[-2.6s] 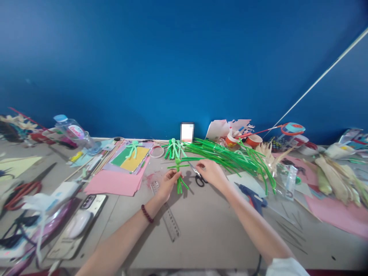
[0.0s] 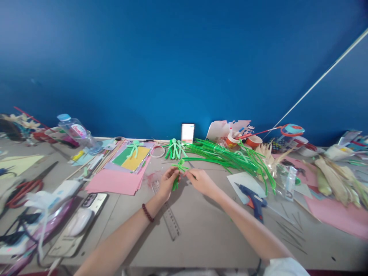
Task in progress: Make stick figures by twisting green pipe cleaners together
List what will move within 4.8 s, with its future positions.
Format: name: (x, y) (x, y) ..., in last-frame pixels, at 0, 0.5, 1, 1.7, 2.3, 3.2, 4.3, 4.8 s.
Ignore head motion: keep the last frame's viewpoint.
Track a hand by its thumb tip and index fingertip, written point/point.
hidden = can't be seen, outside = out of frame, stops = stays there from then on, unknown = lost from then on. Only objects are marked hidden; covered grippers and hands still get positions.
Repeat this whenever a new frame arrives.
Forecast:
long green pipe cleaner: (206, 182) (219, 191) (220, 193) (191, 177) (191, 176) (213, 205) (203, 209) (201, 213)
right hand: (187, 173)/(184, 179) (186, 174)/(188, 184) (187, 175)/(190, 184) (187, 176)/(188, 183) (186, 175)/(183, 179) (184, 174)/(184, 174) (185, 171)/(187, 174) (185, 172)/(184, 172)

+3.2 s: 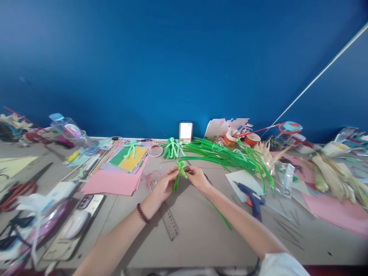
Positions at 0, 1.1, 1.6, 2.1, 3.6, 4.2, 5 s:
long green pipe cleaner: (212, 204) (202, 208) (199, 213) (195, 211) (196, 205) (194, 206) (192, 208)
left hand: (179, 173)/(178, 169) (182, 175)/(181, 172) (181, 174)/(182, 171) (182, 172)/(182, 172) (182, 174)/(182, 178) (182, 175)/(181, 172) (183, 172)/(184, 174)

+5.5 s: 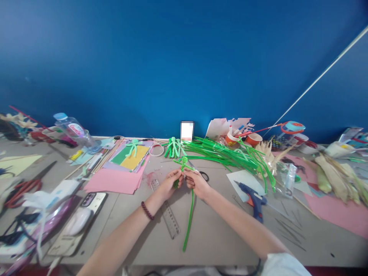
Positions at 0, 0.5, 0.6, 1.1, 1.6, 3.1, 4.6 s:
long green pipe cleaner: (191, 209) (193, 204) (193, 204) (195, 203) (195, 203) (195, 204) (198, 205)
left hand: (183, 172)/(181, 178) (183, 171)/(182, 172) (183, 171)/(181, 169) (181, 172)/(180, 171) stops

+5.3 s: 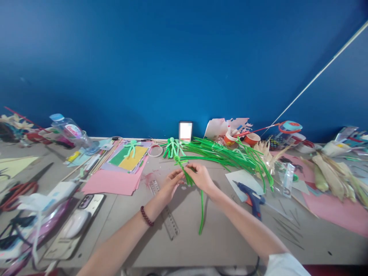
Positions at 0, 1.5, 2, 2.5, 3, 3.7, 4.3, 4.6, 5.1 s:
green pipe cleaner stick figure: (184, 171) (179, 175) stops
long green pipe cleaner: (202, 199) (202, 203) (200, 203) (204, 203) (200, 205) (189, 177) (197, 205) (201, 202) (190, 176)
right hand: (184, 168)/(184, 170) (180, 173)/(178, 175) (180, 173)/(180, 177) (181, 173)/(179, 175) (179, 172)/(179, 177) (182, 173)/(178, 175) (180, 172)/(181, 179) (181, 172)/(180, 176) (182, 172)/(178, 174)

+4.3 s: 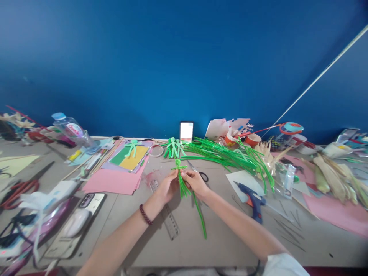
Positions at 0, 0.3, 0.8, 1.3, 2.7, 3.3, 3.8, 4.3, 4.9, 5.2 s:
long green pipe cleaner: (198, 205) (201, 202) (190, 176) (192, 175) (198, 198) (198, 197) (197, 197) stops
left hand: (181, 171)/(184, 170) (181, 171)/(181, 171) (180, 169)/(181, 170) (182, 171)/(182, 169) (185, 174)/(184, 172) (184, 172)/(184, 176) stops
right hand: (181, 172)/(182, 179) (182, 172)/(181, 176) (183, 172)/(179, 174) (185, 171)/(182, 174) stops

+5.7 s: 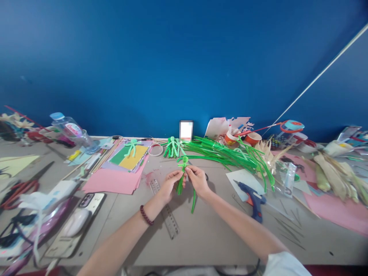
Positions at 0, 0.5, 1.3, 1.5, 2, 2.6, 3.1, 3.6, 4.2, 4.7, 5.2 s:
left hand: (184, 173)/(186, 177) (184, 172)/(184, 172) (182, 170)/(184, 171) (184, 172)/(184, 171) (182, 171)/(182, 173) (184, 174)/(183, 179) (186, 172)/(185, 175) (185, 172)/(186, 178) (184, 173)/(185, 179) (181, 171)/(179, 169) (181, 172)/(183, 170)

